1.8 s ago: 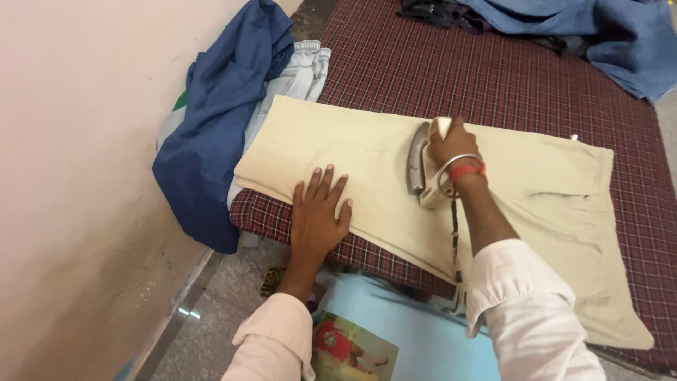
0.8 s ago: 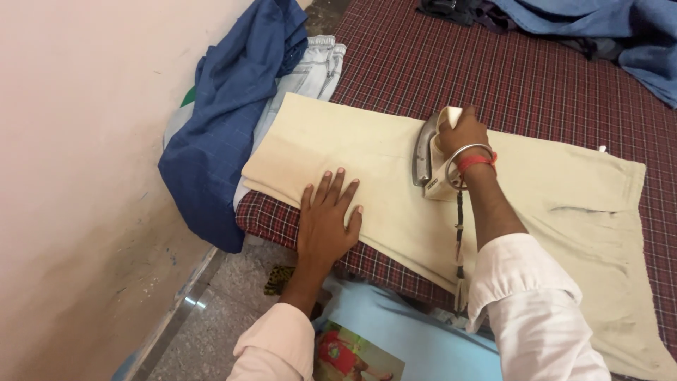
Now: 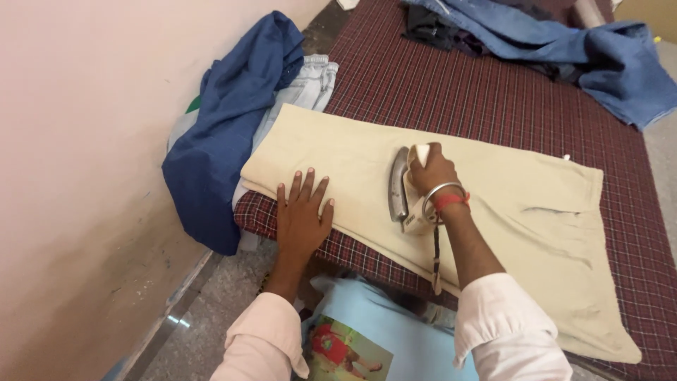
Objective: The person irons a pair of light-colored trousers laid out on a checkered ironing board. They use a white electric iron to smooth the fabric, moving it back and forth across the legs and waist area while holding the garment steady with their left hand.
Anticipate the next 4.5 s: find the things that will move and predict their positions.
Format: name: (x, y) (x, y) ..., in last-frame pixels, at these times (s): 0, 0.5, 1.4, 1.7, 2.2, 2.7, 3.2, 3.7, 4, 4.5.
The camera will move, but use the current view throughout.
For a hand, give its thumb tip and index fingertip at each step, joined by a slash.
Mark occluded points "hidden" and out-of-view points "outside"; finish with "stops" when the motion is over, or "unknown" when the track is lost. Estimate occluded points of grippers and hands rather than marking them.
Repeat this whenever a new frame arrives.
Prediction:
white electric iron: (410, 187) (404, 162) (394, 176) (388, 158) (383, 179) (377, 170) (370, 157) (365, 182) (361, 168) (355, 158)
right hand: (414, 159)/(429, 147) (408, 128)/(427, 125) (396, 148)/(411, 136) (392, 131)/(404, 120) (381, 149)/(396, 138) (377, 143)/(394, 128) (369, 127)/(385, 115) (362, 154)/(376, 141) (359, 139)/(373, 128) (352, 129)/(367, 119)

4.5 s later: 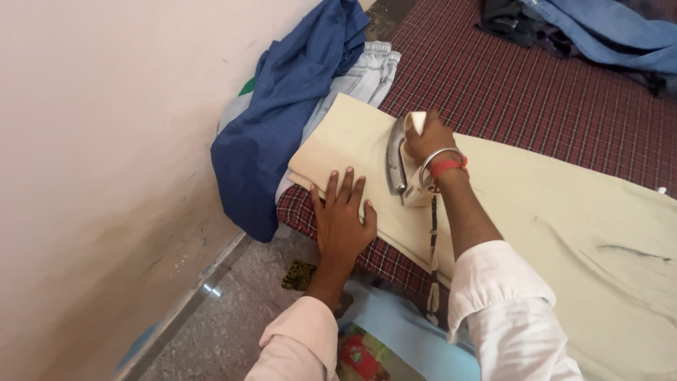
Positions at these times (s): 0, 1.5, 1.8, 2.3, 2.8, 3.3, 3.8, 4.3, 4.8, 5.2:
white electric iron: (407, 159) (394, 171) (389, 195) (387, 170) (381, 157) (373, 177) (363, 139) (360, 168) (356, 147) (351, 127)
left hand: (367, 203)/(362, 179) (367, 203)/(357, 176) (363, 205)/(354, 182) (344, 198)/(334, 175) (341, 197)/(332, 172) (339, 198)/(329, 174) (340, 193)/(331, 167) (339, 197)/(317, 170) stops
right hand: (410, 127)/(427, 117) (390, 131)/(411, 126) (383, 162)/(401, 154) (385, 140)/(397, 129) (379, 128)/(392, 117) (371, 152)/(377, 136) (360, 114)/(365, 99) (357, 144)/(360, 122) (350, 120)/(352, 107) (344, 100)/(351, 85)

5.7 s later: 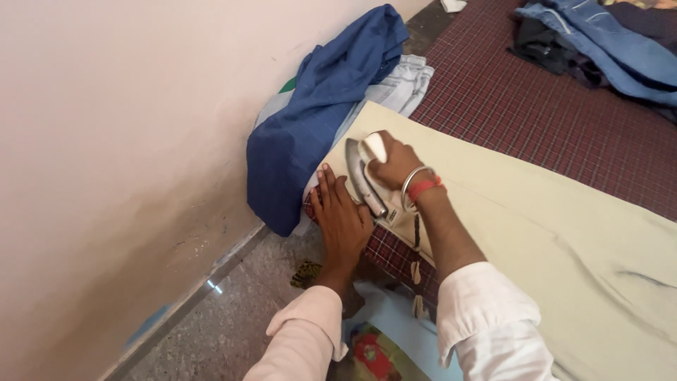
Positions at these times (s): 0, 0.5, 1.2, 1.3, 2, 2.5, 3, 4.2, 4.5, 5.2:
white electric iron: (373, 179) (368, 189) (374, 201) (386, 212) (543, 357) outside (559, 334) outside outside outside
left hand: (358, 205)/(340, 174) (353, 204)/(331, 174) (350, 201)/(333, 170) (350, 201)/(332, 168) (353, 204)/(341, 175) (355, 203)/(348, 180) (473, 280)/(474, 264) outside outside outside
right hand: (372, 164)/(374, 137) (367, 175)/(365, 148) (368, 188)/(363, 159) (382, 201)/(377, 171) (538, 341)/(529, 303) (588, 369)/(589, 330) (609, 301)/(599, 294) outside outside outside

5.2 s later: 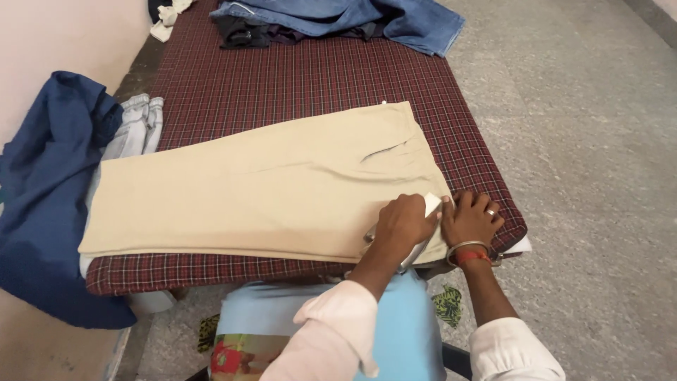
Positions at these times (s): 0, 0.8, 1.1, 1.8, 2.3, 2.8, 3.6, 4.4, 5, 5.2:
white electric iron: (410, 233) (408, 245) (407, 246) (383, 208) (398, 178) (406, 218) (369, 233) (355, 194) (323, 201) (328, 186)
left hand: (438, 216)/(420, 216) (440, 237)/(419, 232) (440, 237)/(419, 232) (410, 189)/(393, 193) (421, 162)/(408, 165) (434, 202)/(417, 202) (394, 214)/(378, 219) (373, 172)/(359, 177) (339, 176)/(327, 183) (341, 165)/(331, 171)

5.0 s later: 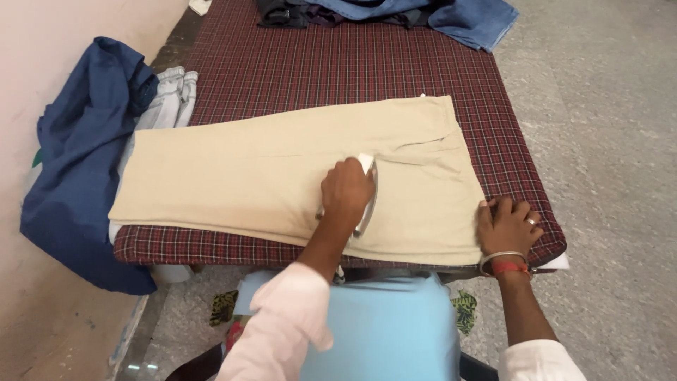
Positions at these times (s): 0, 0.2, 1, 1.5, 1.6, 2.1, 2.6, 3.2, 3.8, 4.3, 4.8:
white electric iron: (353, 195) (359, 180) (347, 214) (375, 224) (388, 240) (436, 249) (367, 243) (306, 232) (379, 246) (257, 237) (286, 198)
left hand: (372, 171)/(359, 177) (375, 159)/(364, 165) (366, 188)/(351, 194) (400, 212)/(380, 209) (414, 232)/(391, 224) (467, 255)/(447, 241) (391, 236)/(377, 224) (326, 226)/(318, 211) (393, 244)/(388, 231) (264, 228)/(261, 217) (291, 179)/(283, 179)

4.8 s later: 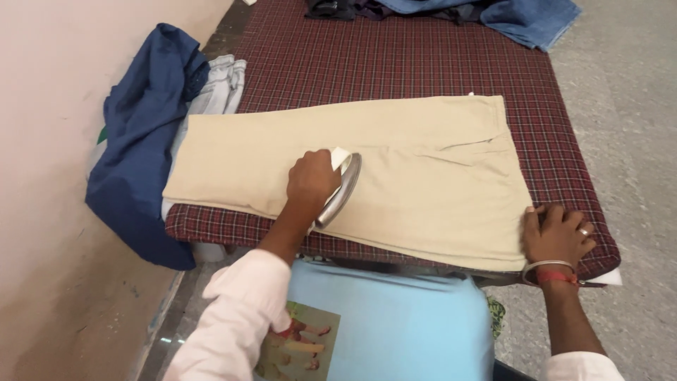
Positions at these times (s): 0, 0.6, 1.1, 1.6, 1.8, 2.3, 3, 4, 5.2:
white electric iron: (330, 187) (354, 195) (379, 160) (395, 123) (395, 122) (394, 168) (427, 145) (439, 173) (454, 159)
left hand: (337, 169)/(328, 168) (366, 177)/(353, 177) (399, 139)/(381, 145) (413, 103)/(396, 109) (414, 102)/(397, 107) (414, 148)/(396, 148) (448, 130)/(429, 131) (465, 157)/(444, 157) (475, 140)/(453, 144)

